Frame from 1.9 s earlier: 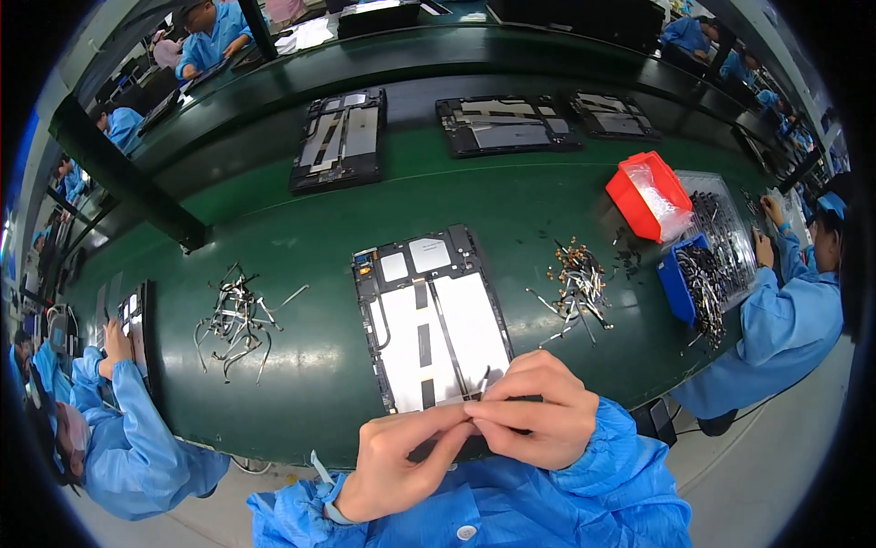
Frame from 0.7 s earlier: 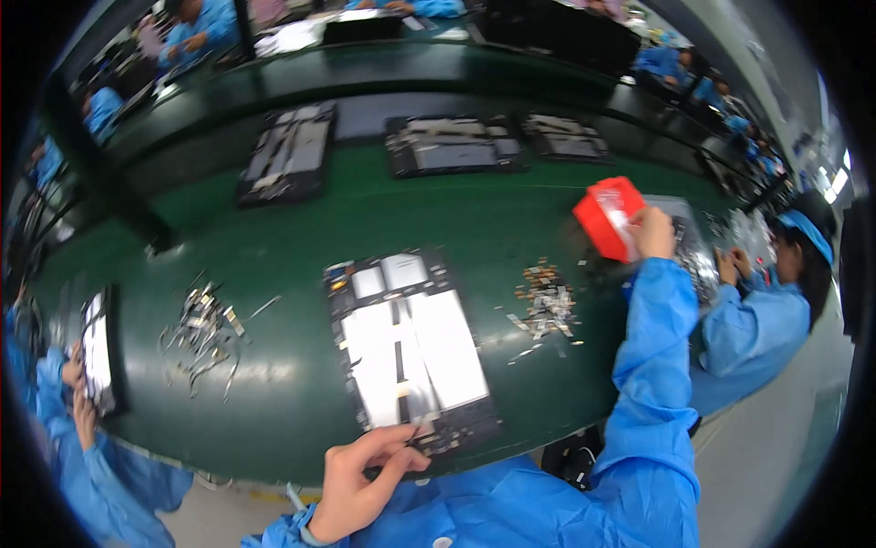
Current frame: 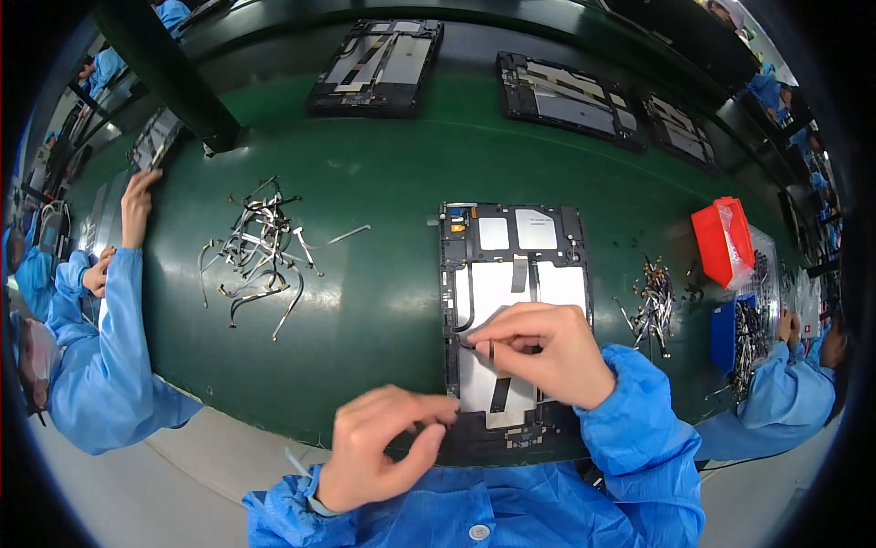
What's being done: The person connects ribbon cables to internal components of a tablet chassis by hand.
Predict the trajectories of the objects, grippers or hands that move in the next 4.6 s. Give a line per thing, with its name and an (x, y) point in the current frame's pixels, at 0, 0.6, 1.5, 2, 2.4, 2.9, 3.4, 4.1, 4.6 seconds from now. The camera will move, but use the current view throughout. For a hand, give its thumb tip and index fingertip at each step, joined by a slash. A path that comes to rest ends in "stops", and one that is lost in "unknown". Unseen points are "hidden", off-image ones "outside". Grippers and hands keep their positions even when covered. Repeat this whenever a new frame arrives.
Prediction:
open tablet chassis: (517, 326) (517, 326) (517, 326) (517, 326) (517, 326) (517, 326) (517, 326) (517, 326) (583, 285)
thin black ribbon cable: (490, 349) (483, 309) (472, 313) (474, 312) (472, 311) (470, 306) (468, 297) (471, 299) (534, 235)
left hand: (438, 427)/(449, 405) (404, 377)/(431, 348) (403, 374)/(427, 355) (460, 385)/(471, 371) (470, 376)/(473, 347) (477, 376)/(471, 356) (476, 379)/(473, 352) (423, 415)/(424, 370) (375, 148)/(367, 133)
right hand: (491, 349)/(475, 335) (478, 344)/(471, 313) (478, 341)/(472, 288) (476, 296)/(481, 290) (480, 292)/(475, 281) (476, 279)/(476, 267) (486, 283)/(480, 252) (581, 368)/(603, 310) (635, 345)/(649, 286)

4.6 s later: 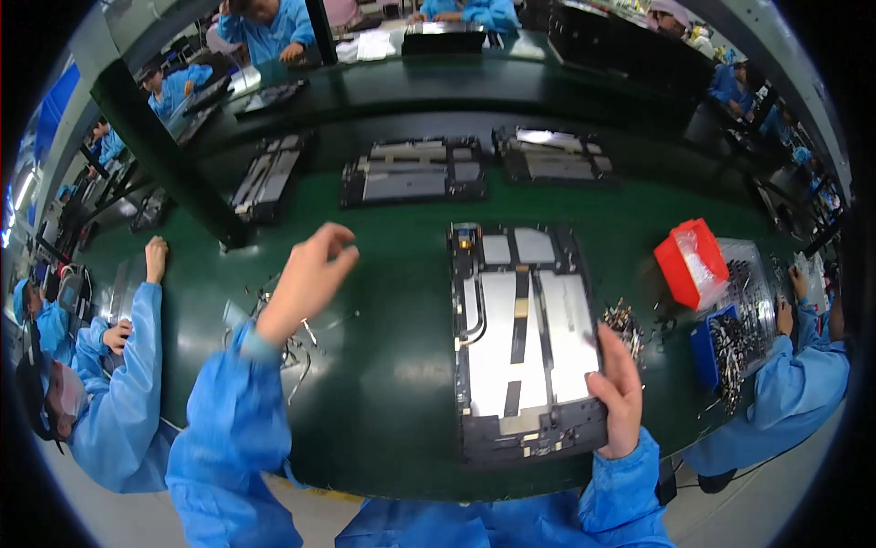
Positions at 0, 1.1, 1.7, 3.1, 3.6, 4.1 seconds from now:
open tablet chassis: (524, 340) (448, 261) (288, 178) stops
open tablet chassis: (413, 170) (345, 108) (284, 279) (523, 370) stops
thin black ribbon cable: (482, 307) (384, 232) hidden hidden hidden hidden
thin black ribbon cable: hidden hidden hidden (317, 304) (453, 438) (503, 449)
left hand: (353, 253)/(346, 240) (278, 107)/(284, 109) (196, 368)/(208, 344) (415, 497)/(426, 483) (417, 460)/(476, 451) (498, 463)/(507, 438)
right hand: (587, 381)/(597, 328) (498, 254)/(488, 219) (417, 139)/(430, 138) (314, 302)/(316, 299) (437, 390)/(426, 387) (523, 463)/(514, 453)

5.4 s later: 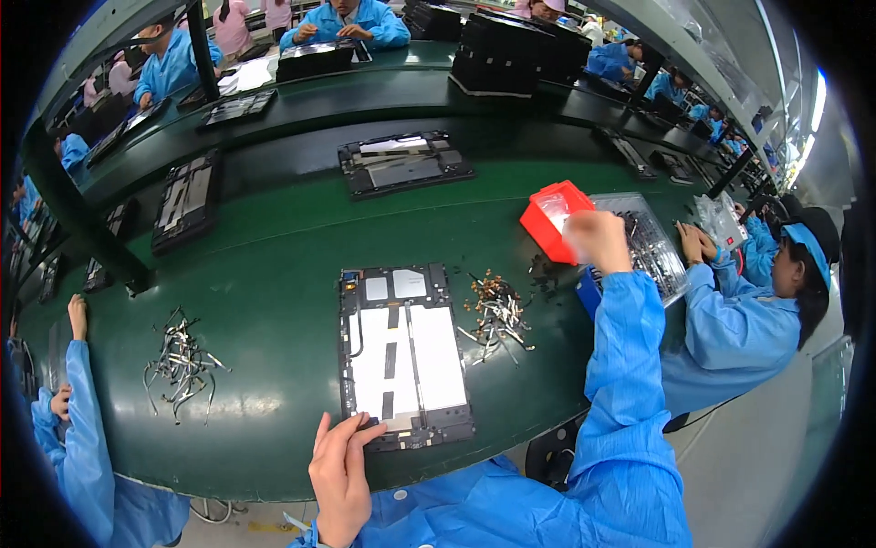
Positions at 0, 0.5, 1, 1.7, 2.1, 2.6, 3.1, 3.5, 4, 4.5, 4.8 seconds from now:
thin black ribbon cable: (352, 395) (372, 406) (383, 385) (373, 347) (374, 351) (373, 352) (371, 353) (372, 354) (369, 349) stops
left hand: (353, 438)/(361, 419) (364, 450)/(371, 433) (369, 453)/(365, 424) (337, 405)/(345, 384) (341, 399)/(350, 385) (350, 413)/(356, 404) (379, 412)/(380, 400) (383, 410)/(373, 397) stops
right hand: (572, 228)/(570, 223) (557, 233)/(546, 216) (383, 379)/(367, 367) (379, 368)/(369, 341) (377, 372)/(366, 342) (380, 371)/(365, 341) (372, 344)/(369, 339) (373, 344)/(371, 342) (368, 329)/(370, 324) (366, 326)/(368, 316) (392, 365)/(376, 346)

